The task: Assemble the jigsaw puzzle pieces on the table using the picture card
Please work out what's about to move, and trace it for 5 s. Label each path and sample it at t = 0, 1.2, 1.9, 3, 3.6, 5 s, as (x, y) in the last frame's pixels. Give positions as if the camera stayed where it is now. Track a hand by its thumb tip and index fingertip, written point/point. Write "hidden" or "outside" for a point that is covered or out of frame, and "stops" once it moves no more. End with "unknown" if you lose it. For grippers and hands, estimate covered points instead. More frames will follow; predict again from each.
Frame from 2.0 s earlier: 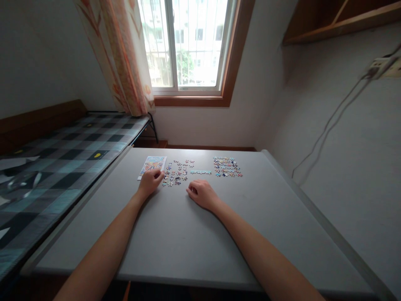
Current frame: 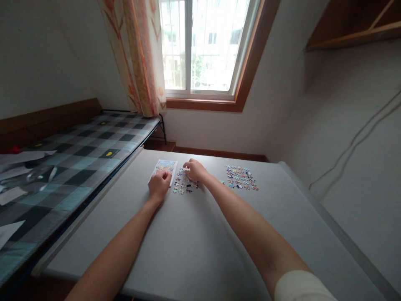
small blue jigsaw piece: (182, 170) (182, 167) (212, 190) (207, 194) stops
left hand: (168, 174)/(167, 180) (169, 172)/(168, 181) (205, 198)/(206, 195) (204, 195)/(203, 193) stops
right hand: (185, 171)/(183, 168) (181, 167)/(182, 166) (211, 191)/(211, 190) (210, 195)/(209, 194) stops

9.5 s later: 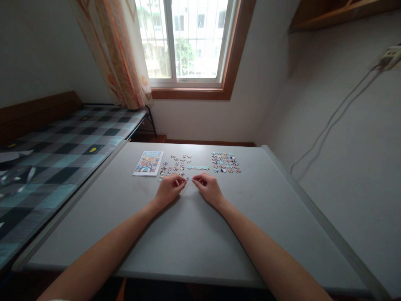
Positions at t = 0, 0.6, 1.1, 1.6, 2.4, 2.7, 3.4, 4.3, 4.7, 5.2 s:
small blue jigsaw piece: (189, 179) (189, 179) (189, 179) (188, 179) (199, 168) (196, 171) (196, 172) (189, 169) stops
left hand: (185, 183)/(185, 184) (186, 183)/(185, 184) (186, 183)/(185, 184) (186, 183)/(185, 184) (188, 185)/(189, 177) (189, 194)/(192, 174) (189, 193)/(192, 176) (192, 193)/(197, 188) (192, 189)/(194, 183) (192, 181)/(192, 173)
right hand: (194, 180)/(192, 181) (194, 180)/(192, 182) (194, 180)/(192, 181) (194, 180)/(192, 182) (205, 171)/(202, 172) (201, 174)/(199, 175) (200, 175)/(198, 176) (192, 169)/(191, 171) stops

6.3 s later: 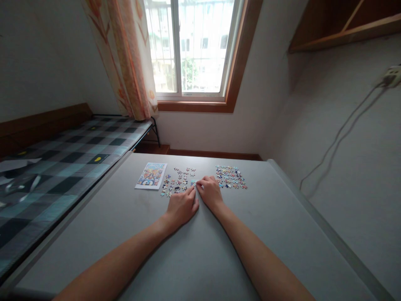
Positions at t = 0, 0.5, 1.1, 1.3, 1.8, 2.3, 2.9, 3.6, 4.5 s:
left hand: (197, 199)/(197, 191) (197, 199)/(198, 191) (197, 198)/(197, 190) (196, 198)/(196, 190) (196, 199)/(194, 195) (197, 201)/(194, 202) (197, 202)/(198, 198) stops
right hand: (198, 184)/(197, 186) (197, 184)/(197, 187) (196, 186)/(195, 190) (196, 186)/(195, 190) (200, 184)/(197, 184) (199, 187)/(193, 186) (221, 175)/(215, 170) (199, 191)/(202, 183) (201, 194)/(198, 189)

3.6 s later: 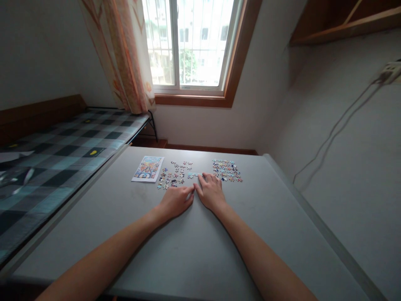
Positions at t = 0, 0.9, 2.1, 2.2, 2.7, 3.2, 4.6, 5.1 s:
right hand: (195, 184)/(198, 176) (197, 186)/(195, 182) (197, 189)/(192, 188) (197, 189)/(192, 188) (197, 184)/(192, 176) (199, 184)/(194, 175) (199, 187)/(196, 188) (199, 186)/(196, 188)

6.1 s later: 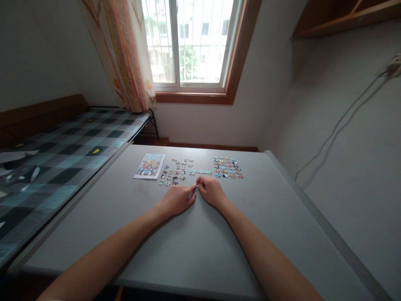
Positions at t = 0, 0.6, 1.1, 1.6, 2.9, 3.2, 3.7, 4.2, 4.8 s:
right hand: (200, 184)/(197, 185) (200, 184)/(197, 186) (200, 184)/(197, 185) (193, 182)/(192, 168) (203, 181)/(196, 169) (211, 179)/(205, 167) (208, 179)/(203, 166) (202, 182)/(193, 168) (205, 180)/(196, 170)

